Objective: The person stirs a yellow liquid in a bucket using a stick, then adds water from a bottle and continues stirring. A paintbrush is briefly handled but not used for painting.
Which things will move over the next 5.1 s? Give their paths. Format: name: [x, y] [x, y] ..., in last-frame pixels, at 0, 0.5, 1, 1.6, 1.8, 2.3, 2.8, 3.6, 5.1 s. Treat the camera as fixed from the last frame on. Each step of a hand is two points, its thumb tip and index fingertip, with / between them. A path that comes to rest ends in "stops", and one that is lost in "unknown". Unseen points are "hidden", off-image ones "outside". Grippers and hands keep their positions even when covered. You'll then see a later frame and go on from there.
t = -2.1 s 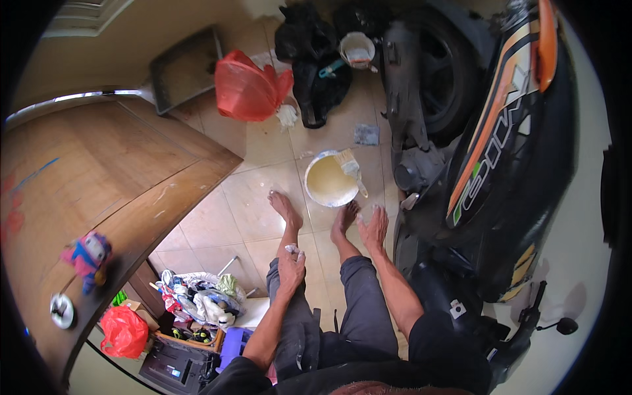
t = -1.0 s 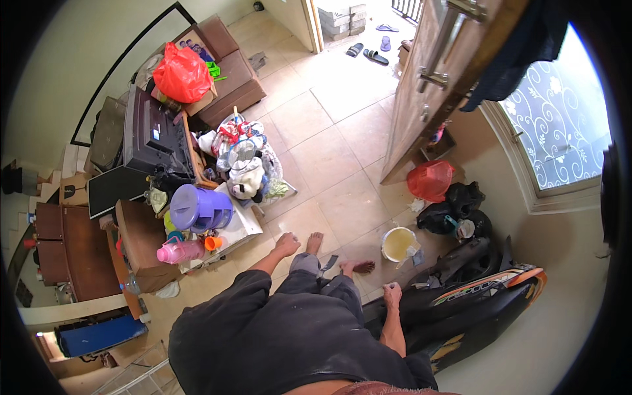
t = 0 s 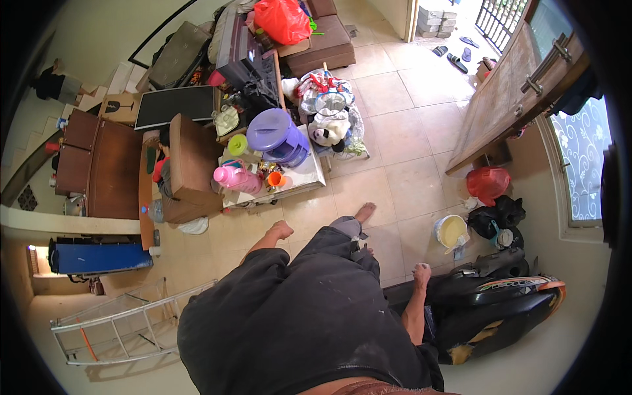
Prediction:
clear drinking glass: hidden hidden hidden [212, 126] [213, 122] [213, 127] [198, 138] [152, 133] [266, 190]
white pitcher with lime-green lid: [240, 147] [240, 147] [240, 147] [240, 147] [240, 147] [237, 155] [231, 152] [188, 134] [245, 194]
left hand: [289, 233]/[285, 233] [256, 220]/[252, 220] [195, 172]/[190, 171] [217, 129]/[210, 127] [215, 125]/[210, 124] [219, 131]/[211, 127] [202, 140]/[195, 136] [156, 134]/[153, 126] [264, 204]/[272, 181]
right hand: [417, 263]/[416, 264] [386, 271]/[387, 271] [340, 269]/[343, 272] [235, 167]/[241, 164] [239, 160]/[246, 157] [241, 163]/[247, 167] [238, 159]/[243, 163] [199, 139]/[212, 147] [244, 202]/[260, 206]

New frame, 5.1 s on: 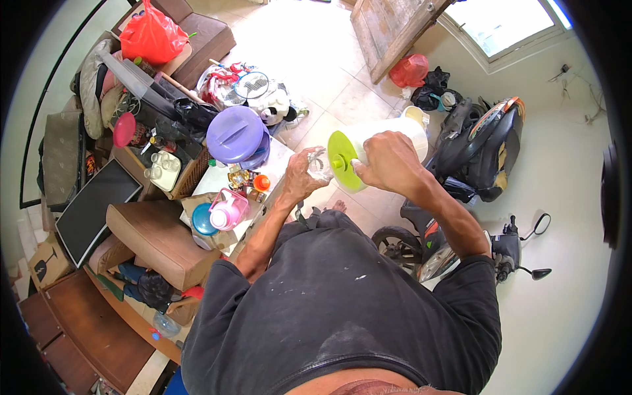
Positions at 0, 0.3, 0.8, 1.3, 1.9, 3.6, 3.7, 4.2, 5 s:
clear drinking glass: [320, 165] [325, 170] [324, 169] [321, 167] [300, 162] [166, 262] [167, 261] [165, 251] [174, 167]
white pitcher with lime-green lid: [375, 150] [375, 153] [371, 147] [365, 144] [331, 148] [202, 190] [204, 189] [203, 190] [202, 176]
left hand: [329, 179]/[321, 150] [333, 183]/[325, 155] [334, 181]/[324, 154] [330, 179]/[319, 152] [310, 177]/[298, 149] [177, 255]/[154, 260] [177, 255]/[156, 263] [175, 247]/[154, 252] [190, 169]/[165, 156]
right hand: [362, 167]/[377, 159] [361, 168]/[376, 163] [355, 166]/[370, 161] [353, 164]/[367, 158] [356, 146]/[371, 137] [213, 190]/[219, 190] [215, 189]/[220, 188] [229, 179]/[228, 174] [297, 192]/[299, 190]

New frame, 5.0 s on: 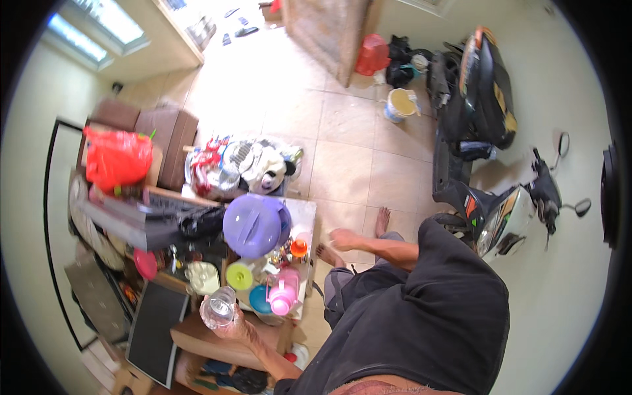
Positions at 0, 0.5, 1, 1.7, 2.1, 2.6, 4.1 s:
clear drinking glass: [219, 307] [328, 149] [398, 96] [396, 110] [395, 113] [400, 110] [377, 142]
left hand: [234, 302]/[204, 302] [341, 158]/[322, 138] [406, 105]/[396, 89] [403, 114]/[394, 107] [403, 115]/[391, 115] [406, 106]/[395, 110] [393, 147]/[370, 137]
right hand: [333, 245]/[334, 241] [424, 214]/[424, 215] [429, 180]/[428, 182] [423, 152]/[421, 152] [421, 155]/[421, 156] [421, 155]/[420, 156] [431, 155]/[431, 154]

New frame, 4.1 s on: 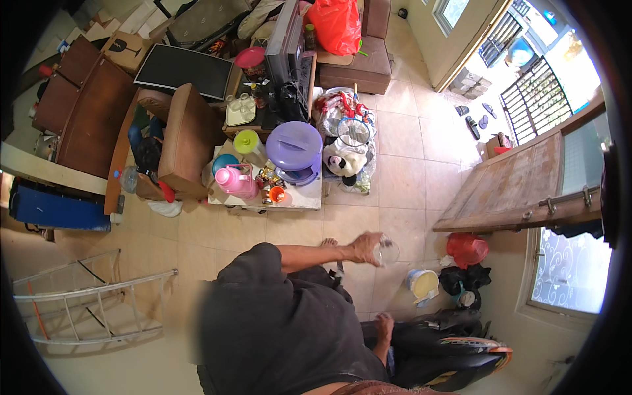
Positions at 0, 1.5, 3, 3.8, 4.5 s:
clear drinking glass: [385, 251] [230, 117] hidden hidden hidden
left hand: [382, 266]/[389, 244] [237, 119]/[229, 114] [329, 251]/[334, 251] [407, 248]/[406, 249] [420, 266]/[421, 265]
right hand: [376, 317]/[377, 317] [256, 320]/[257, 321] [320, 308]/[324, 310] [380, 312]/[383, 314] [452, 302]/[450, 306]

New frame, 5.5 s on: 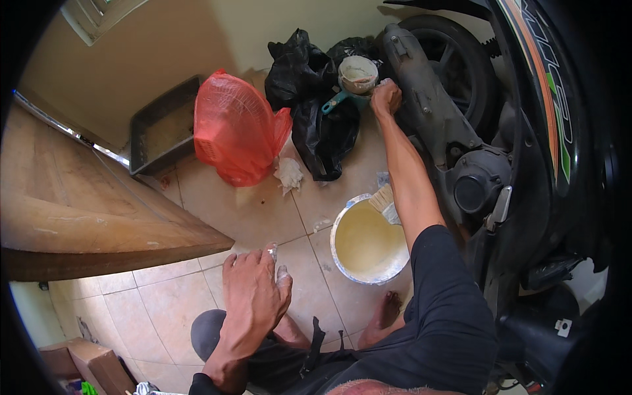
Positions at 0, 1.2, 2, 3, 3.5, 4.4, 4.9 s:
paintbrush with yellow handle: [388, 207] [388, 207] [392, 207] [303, 157] [315, 177] [285, 167] [285, 166]
paint-coated stirring stick: [366, 82] [395, 98] [510, 186] hidden hidden hidden hidden
left hand: [281, 276]/[270, 247] [338, 278]/[343, 263] [410, 229]/[418, 223] [311, 150]/[301, 139] [325, 157]/[316, 161] [286, 164]/[278, 155] [288, 164]/[279, 154]
right hand: [382, 86]/[383, 87] [396, 79]/[397, 82] [519, 114]/[521, 124] [357, 240]/[358, 238] [379, 228]/[381, 228] [366, 248]/[367, 245] [370, 247]/[372, 245]

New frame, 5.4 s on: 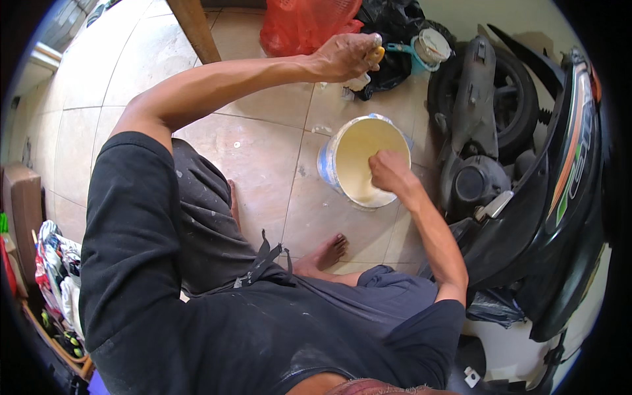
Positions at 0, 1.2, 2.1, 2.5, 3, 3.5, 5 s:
left hand: [379, 61]/[371, 53] [365, 53]/[365, 46] [363, 56]/[363, 47] [367, 59]/[365, 48] [371, 62]/[368, 50] [371, 63]/[367, 51] [364, 60]/[363, 50]
right hand: [377, 171]/[377, 171] [365, 168]/[366, 164] [369, 173]/[369, 169] [371, 162]/[373, 157] [369, 154]/[372, 152] stops

